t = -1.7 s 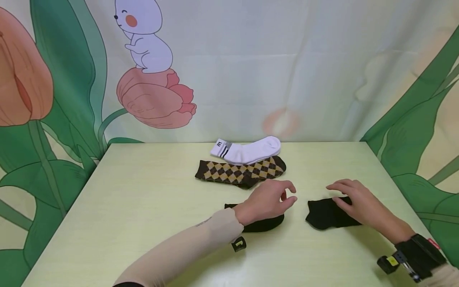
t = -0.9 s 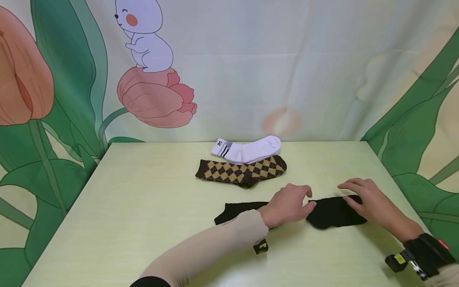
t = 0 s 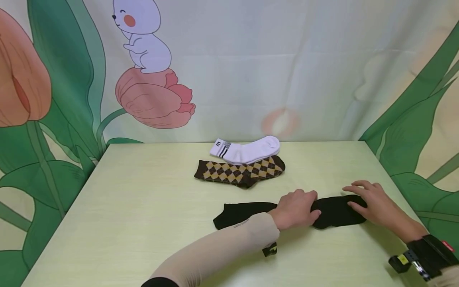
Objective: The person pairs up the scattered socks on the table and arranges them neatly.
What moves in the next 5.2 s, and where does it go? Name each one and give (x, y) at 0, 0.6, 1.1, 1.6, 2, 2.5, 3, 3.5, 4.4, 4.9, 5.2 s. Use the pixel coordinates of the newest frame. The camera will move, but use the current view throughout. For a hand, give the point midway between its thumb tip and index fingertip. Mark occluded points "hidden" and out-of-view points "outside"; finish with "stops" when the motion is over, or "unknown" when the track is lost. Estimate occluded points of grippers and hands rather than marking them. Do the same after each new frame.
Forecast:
black ankle sock: (336, 211) (336, 211) (336, 211) (336, 211) (336, 211) (336, 211) (336, 211) (335, 211) (333, 207) (329, 206) (328, 205)
left hand: (301, 201) (305, 204) (305, 206) (303, 207) (303, 208) (303, 209) (299, 209) (297, 208) (295, 199) (292, 198) (291, 197)

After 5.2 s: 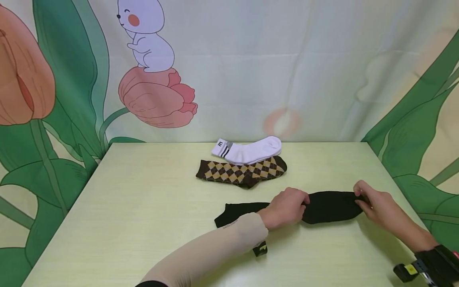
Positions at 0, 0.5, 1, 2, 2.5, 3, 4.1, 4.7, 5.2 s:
black ankle sock: (330, 206) (327, 206) (323, 205) (311, 201) (303, 198) (297, 197) (279, 198) (266, 201) (260, 204)
left hand: (293, 198) (290, 197) (287, 196) (275, 193) (268, 192) (263, 191) (248, 192) (237, 195) (231, 198)
right hand: (336, 193) (331, 193) (328, 192) (317, 189) (311, 187) (306, 186) (291, 188) (280, 191) (274, 193)

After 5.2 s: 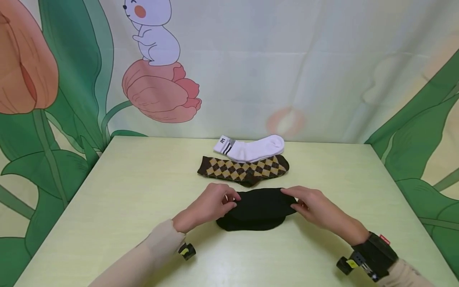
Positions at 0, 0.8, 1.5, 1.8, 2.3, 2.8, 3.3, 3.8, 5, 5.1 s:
black ankle sock: (261, 203) (254, 208) (251, 212) stops
left hand: (232, 196) (225, 200) (221, 203) (222, 203) (221, 204) (222, 203) (223, 204) (224, 205) (225, 210) (225, 209)
right hand: (275, 192) (267, 197) (263, 199) (264, 200) (263, 201) (264, 202) stops

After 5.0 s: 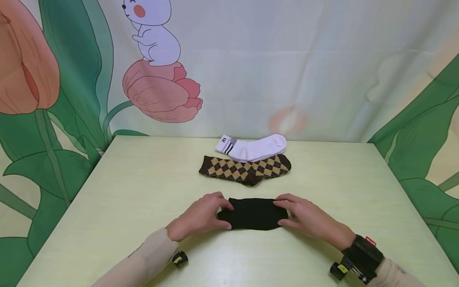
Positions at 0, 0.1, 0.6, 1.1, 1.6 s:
black ankle sock: (253, 214) (253, 213) (251, 207) (251, 202) hidden
black ankle sock: hidden (253, 217) (251, 211) (251, 206) hidden
left hand: (227, 210) (227, 209) (226, 204) (226, 199) unknown
right hand: (265, 205) (265, 204) (264, 199) (263, 194) unknown

